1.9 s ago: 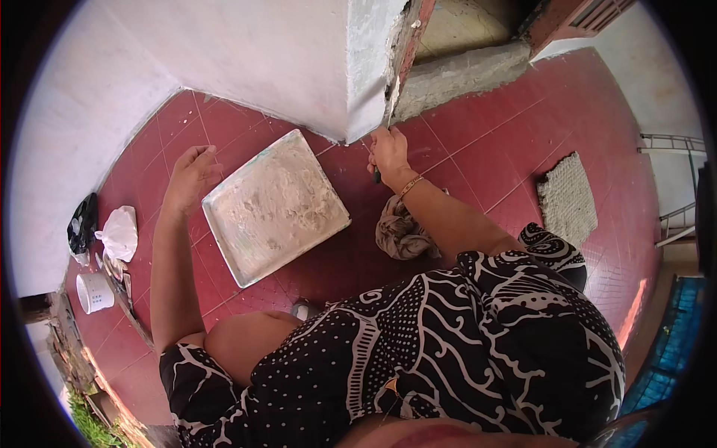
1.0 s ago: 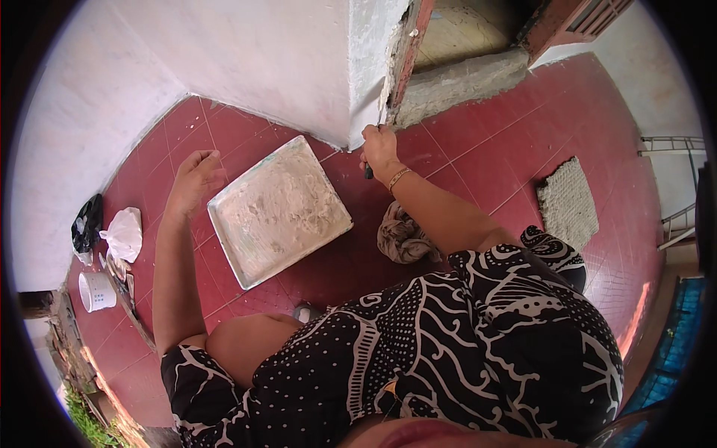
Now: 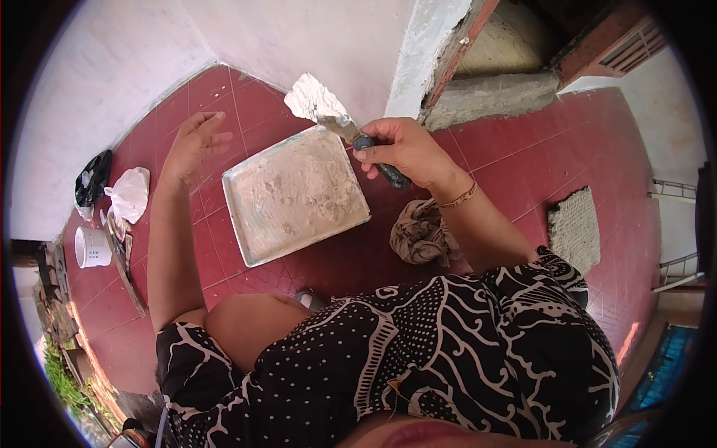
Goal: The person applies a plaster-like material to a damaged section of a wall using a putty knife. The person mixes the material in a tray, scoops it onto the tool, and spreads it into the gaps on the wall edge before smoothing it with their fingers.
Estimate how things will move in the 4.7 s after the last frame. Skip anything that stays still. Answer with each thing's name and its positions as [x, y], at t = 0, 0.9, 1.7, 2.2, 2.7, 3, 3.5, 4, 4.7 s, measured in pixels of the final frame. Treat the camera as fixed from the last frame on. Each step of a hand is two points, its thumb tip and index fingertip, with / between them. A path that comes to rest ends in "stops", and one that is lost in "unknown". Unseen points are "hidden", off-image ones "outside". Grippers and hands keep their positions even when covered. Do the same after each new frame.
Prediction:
putty knife with dark handle: [345, 130] [351, 212] stops
crumpled beige rag: [423, 233] [423, 233] [437, 197] [408, 192] [407, 180] [435, 176] [421, 173] [422, 171] [423, 221]
left hand: [223, 110]/[227, 115] [175, 102]/[185, 102] [193, 103]/[199, 104] [197, 107]/[203, 111] [194, 115]/[201, 118] [192, 112]/[200, 114] [215, 106]/[220, 109] [220, 104]/[224, 107] [245, 90]/[246, 95]
right hand: [360, 151]/[355, 143] [409, 164]/[413, 160] [426, 184]/[424, 162] [387, 193]/[373, 175] [390, 169]/[374, 156] [434, 152]/[424, 138] [414, 155]/[402, 142] [404, 156]/[394, 142] [397, 228]/[381, 214]

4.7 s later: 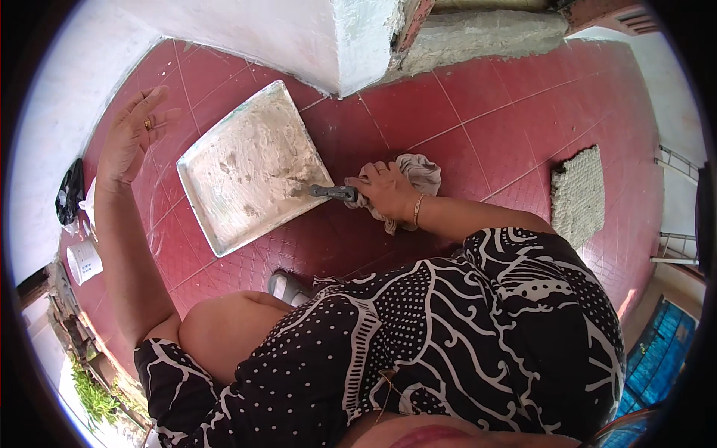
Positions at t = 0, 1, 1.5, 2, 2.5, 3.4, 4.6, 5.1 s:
crumpled beige rag: [401, 190] [423, 150] [533, 128] stops
left hand: [154, 87]/[165, 85] [195, 83]/[202, 84] [265, 224]/[249, 213] [333, 380]/[329, 359] [337, 434]/[338, 428] [182, 214]/[165, 193] unknown
right hand: [374, 194]/[354, 178] [403, 135]/[384, 133] [535, 104]/[551, 103] unknown

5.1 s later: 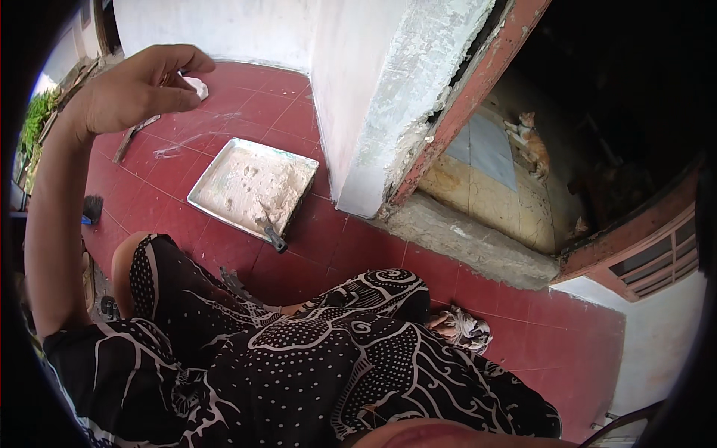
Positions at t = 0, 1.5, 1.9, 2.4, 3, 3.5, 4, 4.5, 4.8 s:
putty knife with dark handle: [268, 228] [268, 228] [268, 228] [268, 228] [257, 209] [263, 195] [279, 177] [256, 197] [283, 166]
left hand: [190, 96]/[209, 61] [165, 174]/[172, 180] [180, 191]/[179, 201] [178, 185]/[186, 197] [171, 189]/[181, 201] [209, 204]/[217, 209] [218, 214]/[222, 208] stops

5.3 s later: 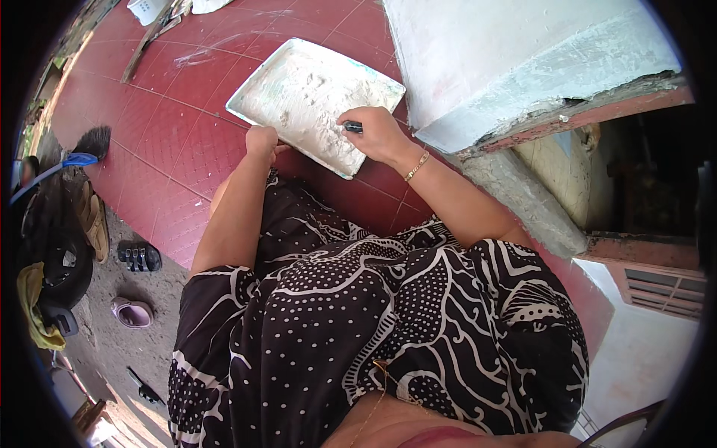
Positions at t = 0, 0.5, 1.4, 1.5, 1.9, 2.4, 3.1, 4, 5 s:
putty knife with dark handle: [346, 127] [354, 92] [384, 78] [391, 71] [373, 113] [382, 118] [394, 102] [385, 107] [364, 104]
right hand: [345, 125]/[344, 116] [356, 94]/[356, 86] [379, 76]/[382, 75] [384, 65]/[388, 65] [370, 105]/[376, 106] [379, 108]/[385, 114] [404, 87]/[409, 90] [397, 100]/[399, 103] [372, 102]/[384, 107]

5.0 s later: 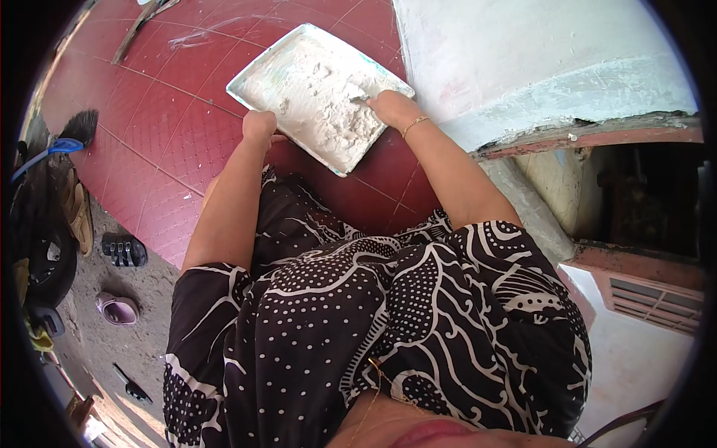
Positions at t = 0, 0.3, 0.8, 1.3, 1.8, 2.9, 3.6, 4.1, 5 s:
putty knife with dark handle: [366, 101] [354, 121] [354, 134] [356, 137] [369, 124] [366, 142] [391, 120] [394, 129] [384, 123]
white rectangular plaster tray: [318, 96] [315, 99] [316, 98] [317, 98] [319, 98] [327, 109] [325, 109] [324, 109] [329, 107]
right hand: [373, 98]/[384, 104] [359, 121]/[374, 120] [360, 134]/[376, 132] [358, 136]/[372, 132] [375, 129]/[387, 129] [376, 142]/[390, 142] [405, 120]/[405, 118] [409, 125]/[410, 128] [397, 127]/[399, 130]

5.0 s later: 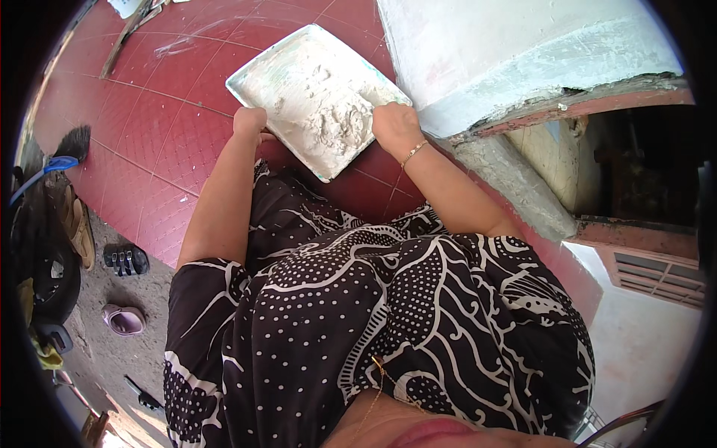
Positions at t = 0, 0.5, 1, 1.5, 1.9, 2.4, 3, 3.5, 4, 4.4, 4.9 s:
putty knife with dark handle: [373, 110] [387, 128] [379, 120] [375, 113] [374, 95] [337, 98] [338, 95] [404, 67] [553, 130] [531, 113] [525, 105]
white rectangular plaster tray: [317, 100] [317, 101] [315, 96] [323, 97] [336, 104] stops
left hand: [262, 110]/[266, 108] [262, 111]/[268, 109] [258, 107]/[263, 108] [265, 95]/[257, 93] [367, 128]/[369, 142] [323, 136]/[326, 153] [340, 129]/[339, 141] [373, 154]/[367, 151] [277, 136]/[277, 138] [273, 141]/[273, 142] [272, 142]/[272, 142]
right hand: [386, 112]/[389, 115] [391, 131]/[388, 131] [385, 132]/[375, 132] [377, 129]/[369, 122] [369, 123]/[356, 108] [434, 106]/[433, 78] [365, 122]/[349, 127] [411, 99]/[389, 93] [532, 142]/[528, 130] [506, 118]/[511, 112] [496, 108]/[515, 107]

